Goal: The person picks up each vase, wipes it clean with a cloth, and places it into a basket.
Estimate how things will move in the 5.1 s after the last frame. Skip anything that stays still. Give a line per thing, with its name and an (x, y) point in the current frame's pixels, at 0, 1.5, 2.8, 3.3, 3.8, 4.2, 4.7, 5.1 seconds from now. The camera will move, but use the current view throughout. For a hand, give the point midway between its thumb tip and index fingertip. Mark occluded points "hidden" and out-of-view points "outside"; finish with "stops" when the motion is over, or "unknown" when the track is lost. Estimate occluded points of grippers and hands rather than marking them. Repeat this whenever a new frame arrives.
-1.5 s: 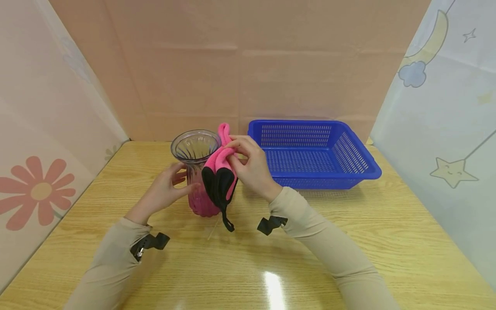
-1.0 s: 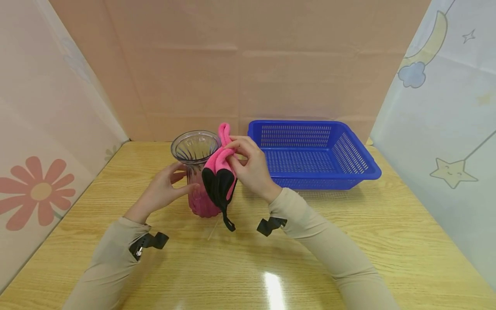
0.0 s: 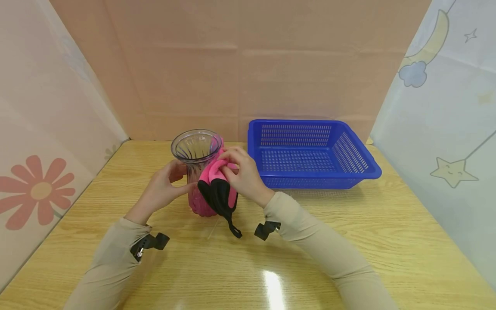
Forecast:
pink and black cloth: (219, 183) (224, 197) (221, 192) (219, 186) (220, 179) (221, 174) stops
right hand: (222, 164) (227, 180) (225, 173) (223, 168) (225, 160) (228, 154) stops

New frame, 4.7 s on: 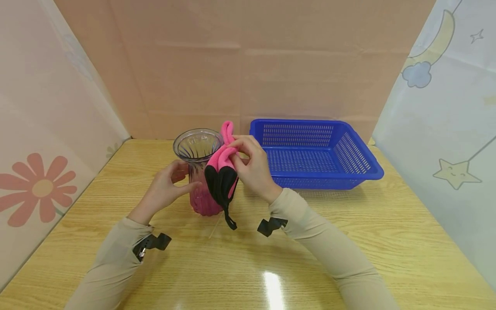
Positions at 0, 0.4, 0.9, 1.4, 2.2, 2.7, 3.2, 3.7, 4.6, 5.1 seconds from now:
pink and black cloth: (223, 171) (222, 171) (222, 171) (221, 180) (221, 189) (224, 195) (227, 199) (227, 199) (221, 188) (221, 180)
right hand: (230, 151) (230, 152) (229, 152) (225, 162) (224, 171) (228, 179) (230, 184) (229, 184) (225, 170) (226, 160)

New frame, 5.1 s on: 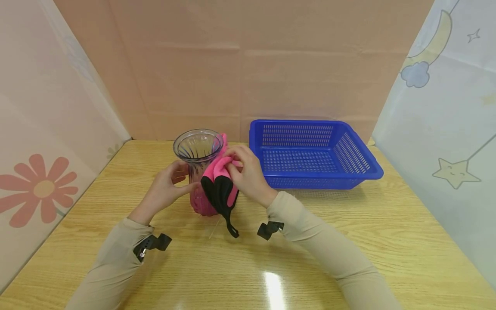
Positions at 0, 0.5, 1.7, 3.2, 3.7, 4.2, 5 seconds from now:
pink and black cloth: (222, 180) (223, 170) (223, 172) (221, 189) (223, 193) (226, 197) (227, 198)
right hand: (226, 161) (232, 150) (230, 152) (225, 172) (227, 177) (229, 181) (230, 183)

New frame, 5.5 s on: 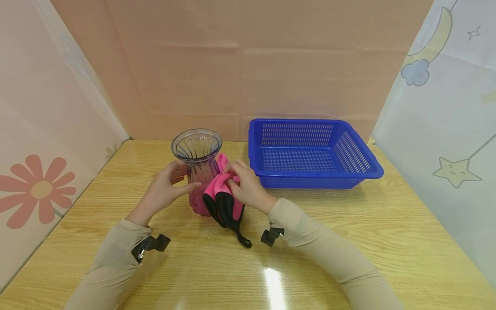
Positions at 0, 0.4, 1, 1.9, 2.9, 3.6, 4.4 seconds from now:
pink and black cloth: (224, 195) (222, 191) (220, 185) (220, 174) (218, 179) (219, 186) (222, 194)
right hand: (228, 179) (226, 173) (225, 166) (228, 155) (222, 159) (221, 167) (225, 178)

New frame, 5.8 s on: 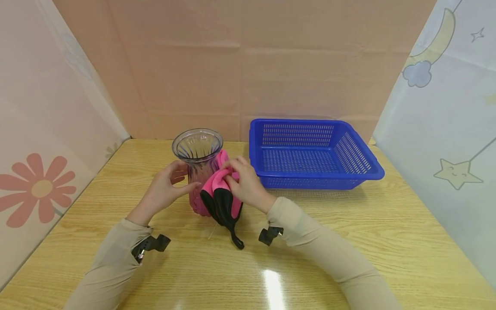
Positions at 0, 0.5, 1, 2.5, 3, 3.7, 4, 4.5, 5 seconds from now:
pink and black cloth: (222, 191) (219, 185) (220, 179) (225, 170) (223, 176) (222, 186) (223, 190) (225, 193) (226, 194)
right hand: (226, 174) (223, 166) (225, 158) (232, 151) (228, 156) (225, 168) (226, 173) (228, 178) (229, 178)

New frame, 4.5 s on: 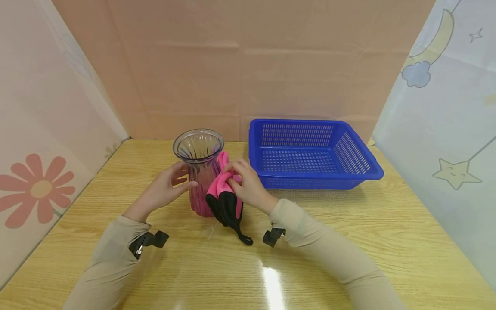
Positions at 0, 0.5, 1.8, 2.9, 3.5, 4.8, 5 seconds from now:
pink and black cloth: (225, 194) (225, 195) (222, 187) (223, 174) (224, 171) (220, 185) (221, 187)
right hand: (228, 178) (229, 179) (225, 169) (230, 153) (231, 151) (224, 167) (224, 169)

